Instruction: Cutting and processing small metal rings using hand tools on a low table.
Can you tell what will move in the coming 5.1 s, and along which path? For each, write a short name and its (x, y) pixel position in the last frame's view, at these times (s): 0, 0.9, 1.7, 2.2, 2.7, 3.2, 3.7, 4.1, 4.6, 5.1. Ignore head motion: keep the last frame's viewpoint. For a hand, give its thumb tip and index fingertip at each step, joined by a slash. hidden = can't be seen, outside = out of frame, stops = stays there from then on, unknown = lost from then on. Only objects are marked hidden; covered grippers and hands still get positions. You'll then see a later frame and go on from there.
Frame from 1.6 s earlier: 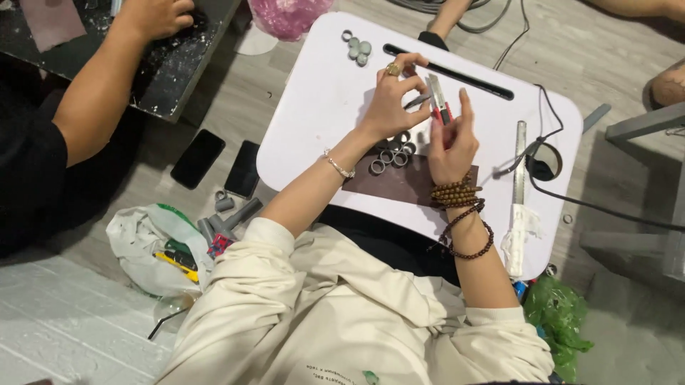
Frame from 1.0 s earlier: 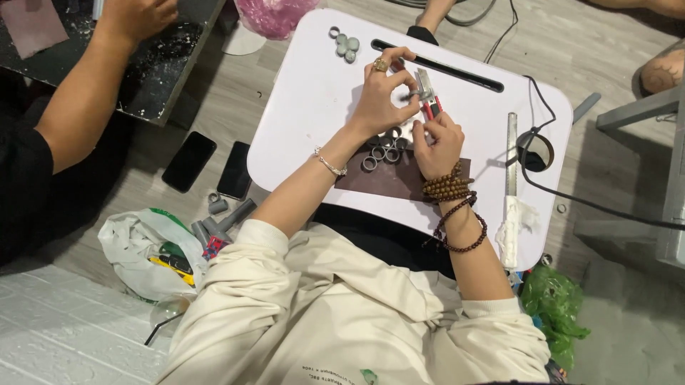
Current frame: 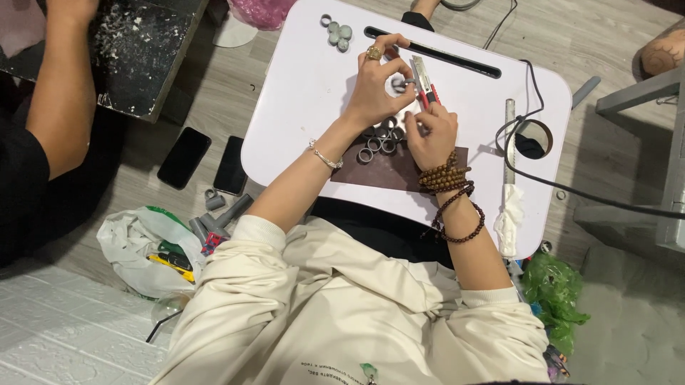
right hand: (406, 115)/(411, 130) (402, 116)/(411, 131) (420, 110)/(432, 81) (415, 107)/(453, 68) (422, 105)/(436, 80) (420, 112)/(424, 92) (408, 117)/(416, 137) (425, 104)/(460, 67) (422, 108)/(422, 96) (412, 112)/(423, 90)

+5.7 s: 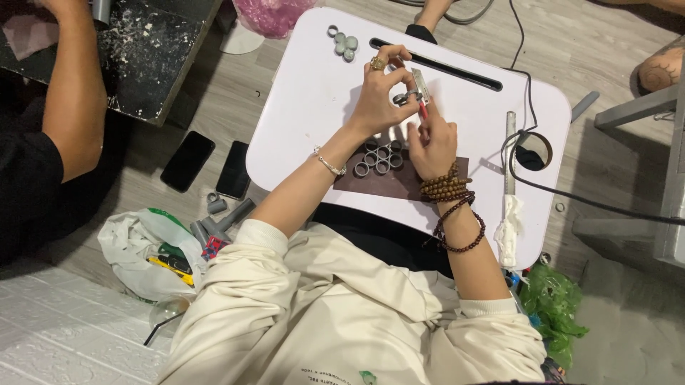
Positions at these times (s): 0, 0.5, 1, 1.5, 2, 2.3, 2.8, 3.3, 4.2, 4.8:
right hand: (412, 125)/(426, 95) (422, 124)/(448, 84) (430, 117)/(460, 78) (417, 123)/(414, 128) (406, 127)/(417, 96) (408, 125)/(417, 103) (407, 130)/(406, 128) (419, 122)/(439, 82) (424, 113)/(459, 78) (427, 118)/(460, 78)

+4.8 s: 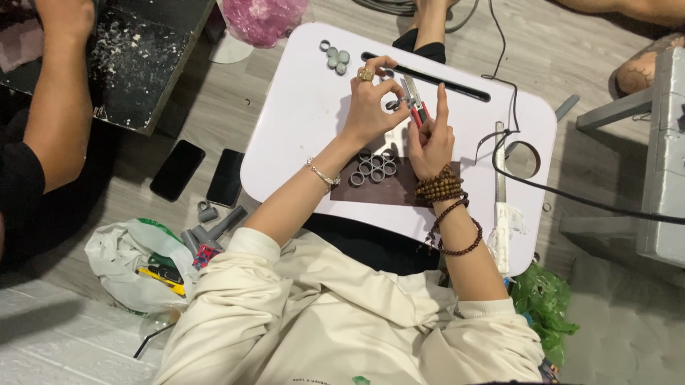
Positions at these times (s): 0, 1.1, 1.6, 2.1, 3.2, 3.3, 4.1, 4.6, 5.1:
left hand: (405, 104)/(401, 103) (406, 106)/(400, 103) (406, 106)/(399, 103) (406, 107)/(399, 105) (406, 108)/(398, 108) (407, 111)/(400, 108) (406, 109)/(399, 106) (402, 95)/(403, 91) (397, 91)/(405, 82)
right hand: (414, 124)/(445, 85) (409, 124)/(447, 87) (413, 123)/(451, 89) (414, 125)/(444, 92) (402, 135)/(418, 98) (405, 130)/(412, 105) (404, 135)/(404, 147) (382, 168)/(388, 157) (383, 177)/(388, 162)

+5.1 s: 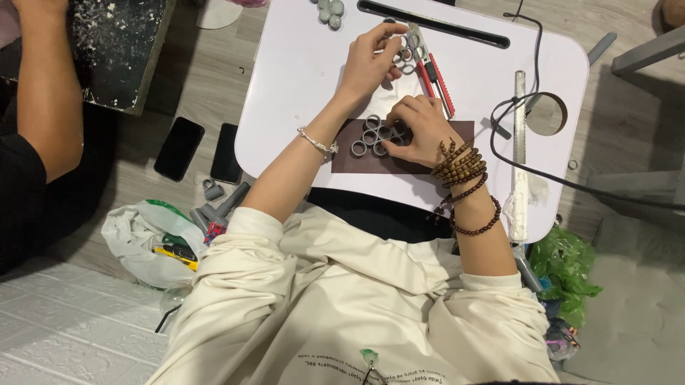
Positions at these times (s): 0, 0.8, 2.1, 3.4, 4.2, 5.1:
large cluster of joined gray rings: (385, 134) (423, 75) (405, 56) stops
left hand: (398, 43)/(409, 32) (419, 73)/(414, 73) (410, 65)/(400, 63) (408, 63)/(401, 62) (414, 64)/(400, 64) (411, 69)/(401, 67)
right hand: (387, 144)/(391, 127) (421, 92)/(428, 72) (436, 85)/(443, 58) (416, 92)/(426, 119) (422, 87)/(462, 41) (412, 91)/(424, 66)

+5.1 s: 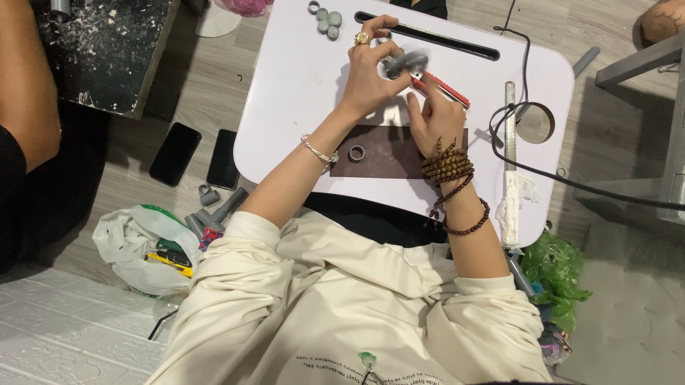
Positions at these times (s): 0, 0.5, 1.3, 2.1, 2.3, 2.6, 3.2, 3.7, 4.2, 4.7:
right hand: (411, 97)/(422, 73) (407, 98)/(438, 53) (427, 93)/(424, 85) (427, 92)/(428, 78) (414, 100)/(421, 116) (411, 95)/(442, 55) (422, 97)/(417, 94) (431, 89)/(442, 67) (412, 96)/(432, 56) (418, 103)/(420, 116)

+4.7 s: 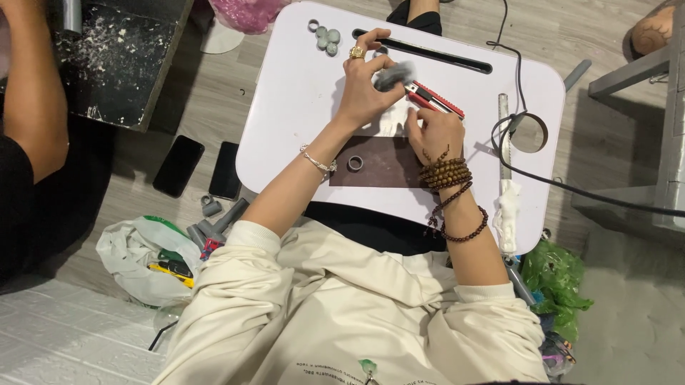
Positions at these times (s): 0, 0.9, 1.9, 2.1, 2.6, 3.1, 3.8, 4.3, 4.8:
large cluster of joined gray rings: (393, 77) (389, 72) (408, 89) (406, 89) (379, 61) (379, 60) (383, 63) stops
red utility knife: (427, 97) (427, 97) (427, 97) (425, 96) (420, 95) (439, 76) (421, 92) stops
single gray ring: (354, 163) (354, 163) (426, 92) (424, 92) hidden hidden hidden hidden hidden
left hand: (404, 86)/(396, 82) (397, 79)/(387, 79) (415, 106)/(413, 102) (415, 102)/(413, 101) (394, 64)/(391, 66) (395, 66)/(390, 67) (394, 69)/(385, 70) stops
right hand: (414, 113)/(417, 125) (405, 119)/(404, 116) (423, 105)/(426, 76) (423, 104)/(424, 74) (427, 104)/(434, 83) (435, 99)/(445, 84) (418, 109)/(428, 85) stops

